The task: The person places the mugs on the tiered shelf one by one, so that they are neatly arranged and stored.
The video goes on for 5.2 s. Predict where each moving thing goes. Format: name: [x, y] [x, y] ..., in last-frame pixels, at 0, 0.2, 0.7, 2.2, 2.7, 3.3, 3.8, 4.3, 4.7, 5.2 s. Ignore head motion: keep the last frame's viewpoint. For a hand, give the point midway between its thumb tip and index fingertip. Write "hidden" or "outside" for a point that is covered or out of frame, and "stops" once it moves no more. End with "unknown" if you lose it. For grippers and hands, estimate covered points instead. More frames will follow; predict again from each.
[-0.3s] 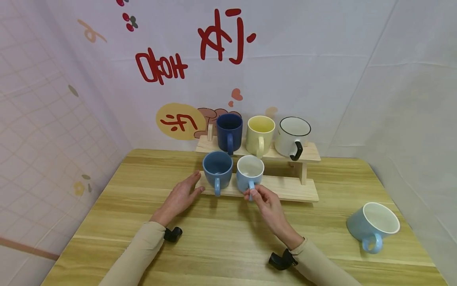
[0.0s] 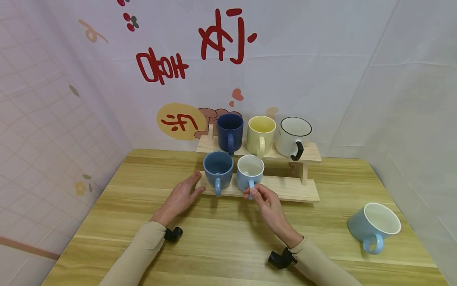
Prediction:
large light blue mug with white interior: [374, 225] [374, 225] [374, 225] [374, 225] [374, 225] [374, 225] [376, 222] [375, 211] [345, 195] [307, 187]
right hand: [248, 193] [247, 192] [247, 191] [365, 210] [410, 227] [386, 247] [378, 245] [382, 237] [355, 224] [315, 212]

